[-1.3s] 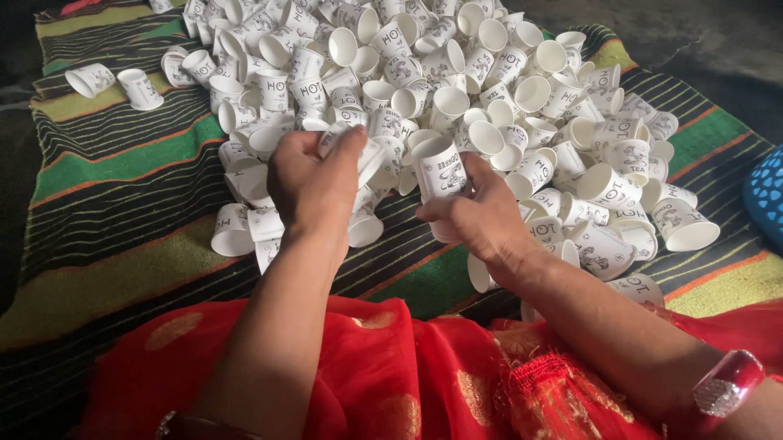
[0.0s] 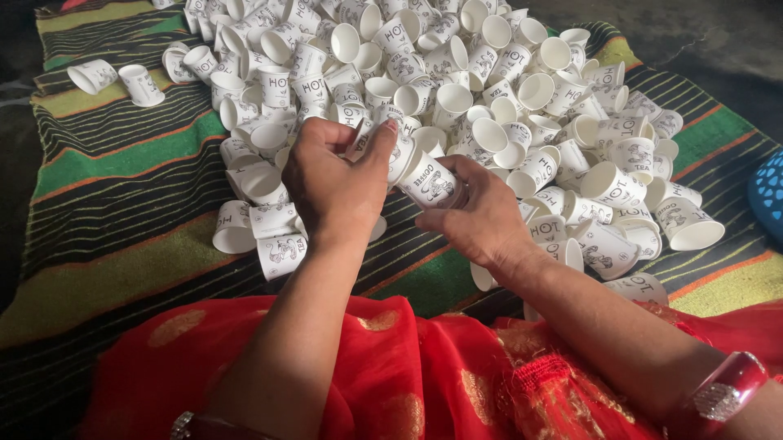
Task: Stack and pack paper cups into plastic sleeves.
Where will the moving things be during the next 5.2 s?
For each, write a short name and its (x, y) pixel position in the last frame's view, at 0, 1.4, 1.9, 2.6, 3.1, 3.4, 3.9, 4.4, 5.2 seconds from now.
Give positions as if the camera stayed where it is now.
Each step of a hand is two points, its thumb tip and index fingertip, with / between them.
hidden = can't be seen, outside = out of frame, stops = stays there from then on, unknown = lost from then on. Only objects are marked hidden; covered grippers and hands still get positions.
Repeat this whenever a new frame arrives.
stack of nested paper cups: (431, 182) (426, 171) (427, 173) (429, 171) (431, 170) (432, 175) (436, 186) (425, 170) (421, 169)
white printed paper cup: hidden (349, 189) (351, 170) (353, 149) (361, 143) (379, 146) (421, 176) hidden hidden
white printed paper cup: (281, 254) (281, 254) (281, 254) (281, 254) (281, 254) (281, 254) (281, 254) (281, 254) (316, 253)
left hand: (392, 127)/(354, 145) (364, 225)/(302, 174) (382, 221)/(353, 200) (386, 155)/(317, 137) (366, 127)/(331, 138) (383, 128)/(339, 130) (433, 155)/(389, 153) (329, 195)/(268, 180) (299, 238)/(290, 220)

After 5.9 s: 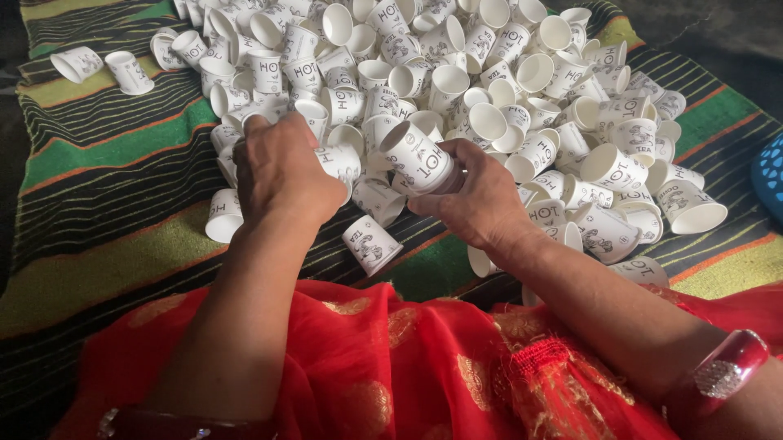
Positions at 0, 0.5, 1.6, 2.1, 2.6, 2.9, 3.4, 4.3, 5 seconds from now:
stack of nested paper cups: (421, 160) (420, 160) (416, 139) (388, 142) (408, 147) (414, 155) (415, 166) stops
white printed paper cup: (306, 122) (299, 108) (343, 118) (346, 117) hidden hidden hidden hidden hidden
white printed paper cup: (371, 244) (371, 244) (371, 244) (371, 244) (371, 244) (371, 244) (359, 270) (332, 150) (357, 157)
left hand: (331, 190)/(314, 148) (336, 103)/(289, 99) (384, 114)/(327, 109) (373, 115)/(327, 114) (356, 117)/(355, 130) (345, 184)/(308, 175) (375, 258)/(343, 251) (320, 124)/(313, 140) (344, 129)/(328, 150)
right hand: (413, 210)/(438, 154) (414, 211)/(440, 157) (417, 177)/(477, 117) (447, 146)/(432, 143) (435, 162)/(468, 140) (448, 158)/(470, 141) (442, 161)/(471, 143) (445, 164)/(466, 142) (450, 164)/(467, 142)

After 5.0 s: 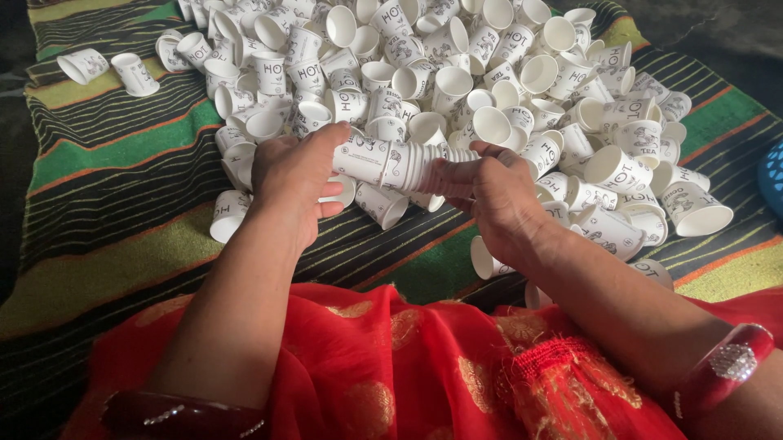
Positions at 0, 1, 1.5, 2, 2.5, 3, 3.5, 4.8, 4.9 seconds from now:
stack of nested paper cups: (418, 167) (428, 160) (429, 157) (428, 156) (427, 155) stops
white printed paper cup: (382, 204) (385, 205) (390, 201) (396, 205) (389, 189) (392, 198) (382, 210) (380, 144) (381, 143)
left hand: (347, 130)/(331, 151) (375, 207)/(354, 178) (399, 229)/(371, 178) (411, 238)/(394, 191) (418, 240)/(404, 220) (406, 220)/(370, 169) (390, 207)/(372, 178) (373, 110)/(364, 131) (374, 114)/(364, 134)
right hand: (453, 165)/(470, 143) (466, 161)/(469, 148) (467, 161)/(469, 143) (463, 160)/(482, 141) (460, 157)/(488, 139) (458, 158)/(489, 139) (459, 155)/(483, 139) (454, 153)/(481, 134) (455, 153)/(481, 133)

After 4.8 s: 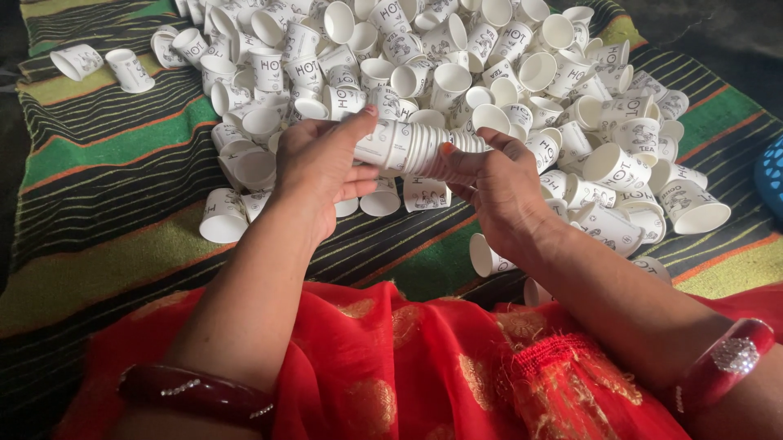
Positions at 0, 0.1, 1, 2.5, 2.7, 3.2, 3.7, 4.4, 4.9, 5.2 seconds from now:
white printed paper cup: (223, 216) (223, 216) (236, 224) (307, 137) (312, 137) (361, 144) (370, 145) hidden hidden hidden
white printed paper cup: (257, 205) (257, 205) (257, 205) (257, 205) (257, 205) (257, 205) (257, 205) (308, 211) (317, 131) (320, 131)
left hand: (371, 109)/(362, 129) (372, 112)/(362, 133) (276, 203)/(223, 186) (304, 97)/(290, 122) (311, 99)/(296, 124) (354, 112)/(343, 139) (356, 105)/(346, 139) (315, 227)/(315, 194) (310, 112)/(310, 117) (311, 108)/(310, 118)

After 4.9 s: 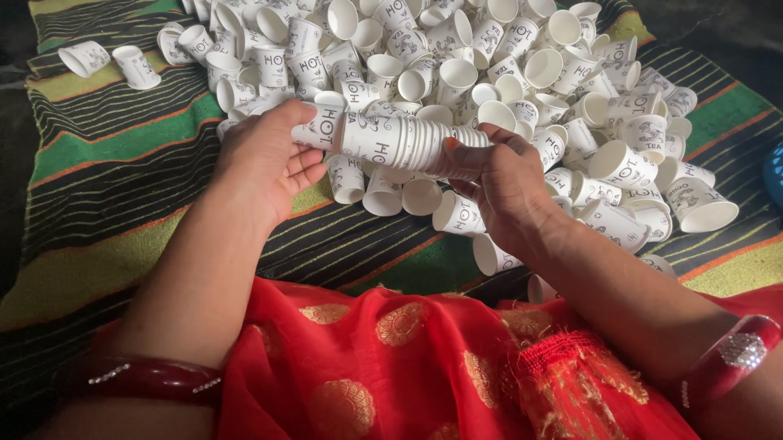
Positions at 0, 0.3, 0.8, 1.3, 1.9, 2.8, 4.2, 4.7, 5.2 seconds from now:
stack of nested paper cups: (414, 143) (413, 145) (402, 147) (369, 160) (317, 158) (340, 174) (374, 197) (371, 171) (371, 171)
white printed paper cup: (318, 127) (320, 128) (334, 130) hidden hidden hidden hidden hidden hidden
white printed paper cup: (458, 213) (458, 213) (458, 213) (458, 213) (458, 213) (418, 179) (401, 145) hidden hidden
white printed paper cup: hidden hidden hidden hidden hidden hidden (430, 187) (429, 189) (439, 149)
left hand: (311, 109)/(311, 115) (312, 105)/(311, 116) (325, 109)/(320, 121) (346, 104)/(370, 136) (329, 134)/(321, 127) (363, 160)/(354, 149) (413, 184)/(397, 158) (394, 151)/(383, 141) (397, 153)/(386, 144)
right hand: (452, 148)/(473, 127) (451, 149)/(472, 129) (439, 150)/(443, 138) (407, 179)/(383, 175) (421, 206)/(425, 172) (413, 197)/(449, 168) (414, 142)/(422, 137) (430, 214)/(420, 178) (442, 169)/(454, 159)

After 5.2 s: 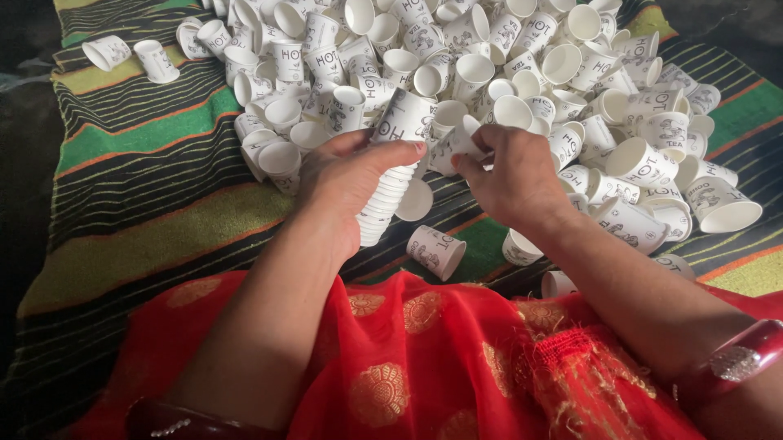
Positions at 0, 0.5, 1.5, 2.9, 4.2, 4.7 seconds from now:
stack of nested paper cups: (389, 167) (389, 179) (406, 188) (412, 170) (415, 162) (425, 168)
white printed paper cup: (456, 147) (503, 126) (467, 91) (445, 95) (443, 103) (458, 116)
white printed paper cup: hidden hidden hidden hidden (573, 56) (550, 48)
left hand: (416, 150)/(404, 140) (416, 163)/(402, 151) (436, 181)/(427, 165) (436, 150)/(430, 137) (434, 158)/(426, 147) (448, 170)/(439, 151)
right hand: (459, 166)/(471, 157) (496, 106)/(522, 98) (510, 79)/(508, 98) (445, 145)/(443, 126) (532, 75)/(583, 41) (568, 29)/(571, 38)

